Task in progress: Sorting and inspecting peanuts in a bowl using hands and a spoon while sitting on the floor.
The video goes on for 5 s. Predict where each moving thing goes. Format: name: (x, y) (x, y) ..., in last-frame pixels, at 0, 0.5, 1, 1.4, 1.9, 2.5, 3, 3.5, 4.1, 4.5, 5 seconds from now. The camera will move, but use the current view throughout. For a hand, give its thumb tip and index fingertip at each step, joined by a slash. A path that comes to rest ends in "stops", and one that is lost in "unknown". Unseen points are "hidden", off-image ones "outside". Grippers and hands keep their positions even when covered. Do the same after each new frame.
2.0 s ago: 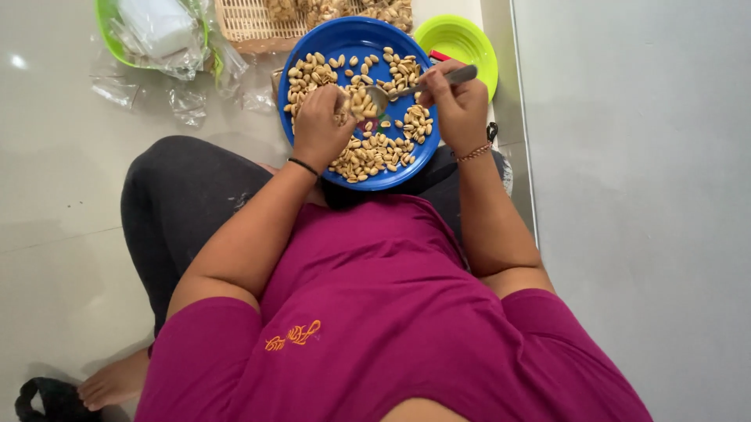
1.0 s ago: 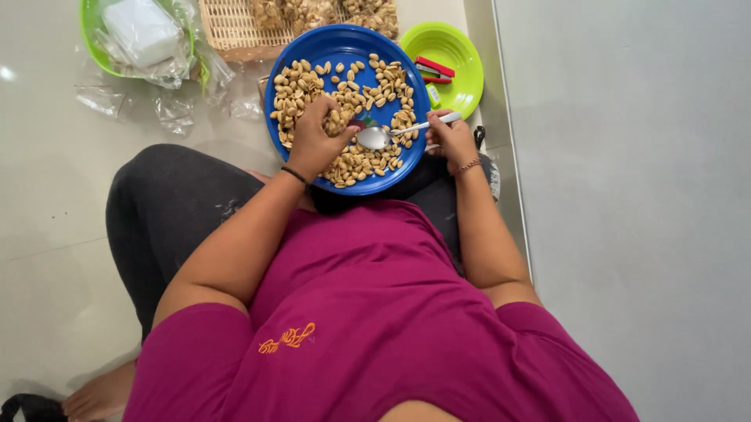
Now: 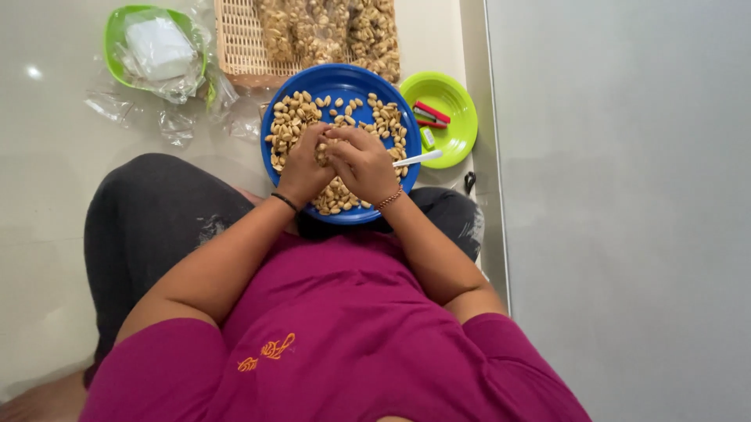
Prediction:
small clear plastic peanut bag: (325, 151) (335, 143) (321, 148) (319, 144) (317, 142) (316, 147) (316, 142) (319, 141) (343, 134) (373, 130) (367, 128)
left hand: (340, 159)/(333, 129) (466, 239)/(467, 231) (533, 323)/(516, 329) (527, 326)/(507, 325) (534, 328)/(520, 332) (526, 323)/(517, 328) (523, 319)/(508, 322) (533, 313)/(503, 314) (499, 285)/(499, 271) (381, 161)/(368, 103) (382, 136)/(373, 115)
right hand: (330, 153)/(328, 155) (342, 145)/(343, 142) (324, 152)/(321, 149) (326, 150)/(323, 146) (323, 148)/(320, 145) (322, 154)/(320, 152) (324, 148)/(322, 146) (328, 149)/(323, 148) (358, 133)/(350, 133) (394, 130)/(388, 130) (373, 142)/(383, 105)

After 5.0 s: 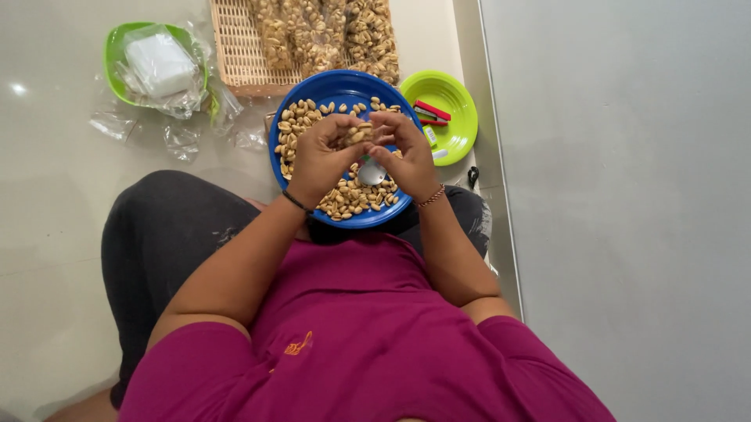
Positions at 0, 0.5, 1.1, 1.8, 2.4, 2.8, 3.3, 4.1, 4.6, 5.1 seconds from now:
small clear plastic peanut bag: (357, 137) (364, 140) (291, 95) hidden hidden outside hidden hidden hidden hidden
small clear plastic peanut bag: hidden hidden hidden hidden hidden hidden hidden hidden (151, 49) (300, 108)
left hand: (372, 145)/(363, 124) (374, 157)/(370, 131) (307, 81)/(301, 78) unknown
right hand: (364, 152)/(372, 114) (372, 138)/(374, 124) (348, 158)/(346, 153) (315, 196)/(306, 184) (315, 187)/(304, 172) (314, 188)/(301, 172) (312, 190)/(299, 177) (312, 192)/(299, 181) (314, 189)/(301, 180) (343, 142)/(335, 131)

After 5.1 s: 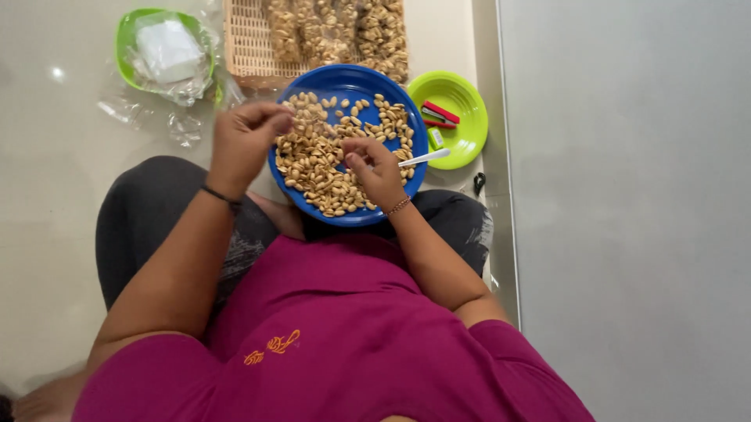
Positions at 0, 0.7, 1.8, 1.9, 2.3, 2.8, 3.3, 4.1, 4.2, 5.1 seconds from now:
small clear plastic peanut bag: (305, 120) (361, 136) (352, 151) (352, 150) (347, 155) (350, 165) (347, 164) (347, 166) (346, 167) (346, 175)
left hand: (288, 119)/(290, 109) (357, 143)/(341, 127) (343, 147)/(334, 153) (344, 148)/(336, 154) (348, 165)/(344, 134) (354, 177)/(349, 163) (351, 170)/(335, 153) (349, 161)/(338, 154) (348, 160)/(337, 154) (352, 184)/(346, 164)
right hand: (349, 155)/(341, 143) (375, 140)/(376, 147) (352, 154)/(353, 142) (352, 155)/(352, 146) (357, 157)/(350, 158) (358, 164)/(346, 174) (349, 167)/(343, 165) (343, 170)/(339, 166) (341, 171)/(341, 167) (347, 179)/(348, 169)

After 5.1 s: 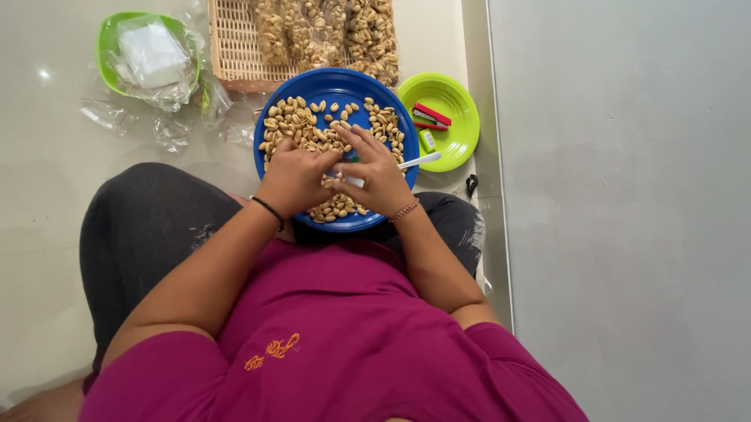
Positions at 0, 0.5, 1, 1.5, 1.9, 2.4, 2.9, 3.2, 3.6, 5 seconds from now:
metal spoon: (401, 165) (401, 165) (401, 165) (401, 165) (401, 165) (397, 161) (359, 163) (375, 165) (414, 173) (360, 161)
small clear plastic peanut bag: (331, 177) (333, 192) (328, 198) (327, 197) (326, 177) (312, 157) (299, 148) (286, 145) (291, 145) (324, 160)
left hand: (337, 186)/(331, 166) (336, 219)/(328, 204) (334, 220)/(334, 203) (337, 221)/(325, 206) (334, 196)/(325, 180) (322, 170)/(313, 157) (312, 164)/(299, 150) (304, 156)/(289, 145) (305, 155)/(291, 143) (318, 165)/(318, 151)
right hand: (332, 181)/(332, 171) (335, 192)/(327, 196) (332, 206)/(324, 199) (335, 210)/(325, 200) (393, 148)/(391, 129) (417, 147)/(424, 134) (359, 161)/(351, 153) (387, 158)/(382, 160) (430, 153)/(422, 164) (375, 151)/(368, 155)

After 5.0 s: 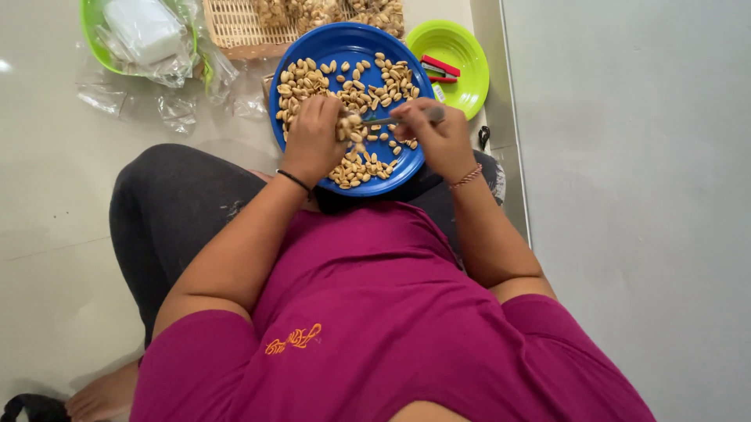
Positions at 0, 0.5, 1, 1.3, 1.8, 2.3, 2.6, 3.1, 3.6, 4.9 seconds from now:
metal spoon: (387, 121) (392, 107) (397, 89) (432, 81) (371, 117) (427, 98) (419, 98) (368, 120) (385, 110) (394, 136)
small clear plastic peanut bag: (345, 124) (343, 128) (330, 117) (311, 101) (307, 104) (325, 111) (333, 117) (343, 124) (348, 125) (328, 118)
left hand: (338, 131)/(338, 115) (343, 134)/(342, 120) (339, 122)/(324, 111) (325, 107)/(304, 99) (321, 106)/(300, 99) (333, 121)/(317, 106) (340, 132)/(326, 111) (343, 142)/(341, 114) (354, 139)/(344, 118) (337, 128)/(329, 109)
right hand: (403, 108)/(395, 113) (341, 117)/(346, 119) (407, 82)/(410, 84) (457, 74)/(440, 84) (391, 98)/(378, 110) (468, 79)/(444, 91) (460, 80)/(438, 91) (374, 118)/(371, 122) (398, 105)/(401, 112) (425, 114)/(409, 127)

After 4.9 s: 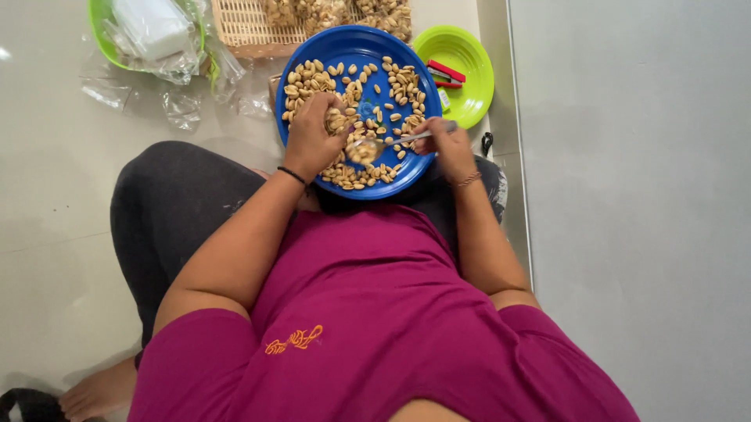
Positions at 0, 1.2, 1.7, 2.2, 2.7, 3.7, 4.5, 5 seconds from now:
metal spoon: (404, 140) (444, 104) (417, 126) (415, 123) stops
small clear plastic peanut bag: (338, 120) (345, 115) (336, 108) (343, 115) (341, 124) (353, 124) (356, 126) (364, 126)
left hand: (346, 129)/(339, 110) (347, 127)/(340, 106) (343, 116)/(340, 92) (344, 120)/(344, 110) (340, 117)/(347, 109) (348, 122)/(349, 112) (366, 137)/(362, 119) (371, 132)/(368, 116)
right hand: (436, 117)/(418, 129) (488, 88)/(465, 100) (440, 112)/(440, 111) (444, 105)/(442, 103) (455, 109)/(473, 95) (366, 120)/(365, 118) (369, 121)/(364, 114) (360, 135)/(369, 127)

